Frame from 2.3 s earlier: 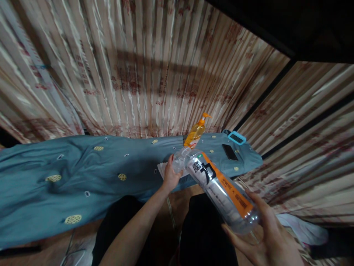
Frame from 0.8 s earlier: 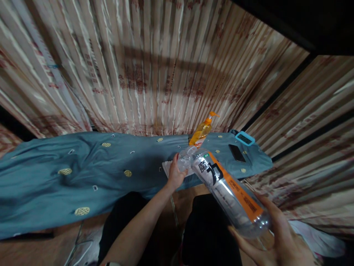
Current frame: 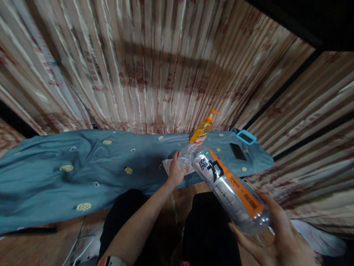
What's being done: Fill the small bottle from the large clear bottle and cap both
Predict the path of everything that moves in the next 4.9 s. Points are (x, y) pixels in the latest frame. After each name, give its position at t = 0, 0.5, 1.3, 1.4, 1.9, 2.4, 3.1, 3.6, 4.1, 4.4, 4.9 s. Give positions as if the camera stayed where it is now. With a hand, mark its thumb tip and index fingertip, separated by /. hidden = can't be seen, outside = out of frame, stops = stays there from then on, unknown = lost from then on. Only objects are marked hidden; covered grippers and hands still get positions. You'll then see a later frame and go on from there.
right hand: (236, 222)/(259, 191) (237, 219)/(259, 191) (237, 218)/(258, 192) (238, 218)/(259, 191) (239, 218)/(259, 193) (238, 217)/(258, 192) (239, 220)/(260, 190) (239, 220)/(259, 192) (237, 219)/(257, 191) (238, 218)/(259, 190) (241, 217)/(259, 189)

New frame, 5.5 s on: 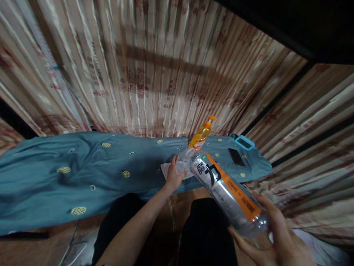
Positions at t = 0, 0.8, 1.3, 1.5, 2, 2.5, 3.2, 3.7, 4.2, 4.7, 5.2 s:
right hand: (236, 225)/(256, 195) (237, 226)/(257, 195) (237, 227)/(256, 196) (240, 227)/(256, 196) (238, 226)/(256, 195) (238, 229)/(256, 195) (240, 228)/(258, 195) (238, 228)/(256, 194) (240, 229)/(258, 195) (240, 228)/(257, 195) (242, 231)/(259, 196)

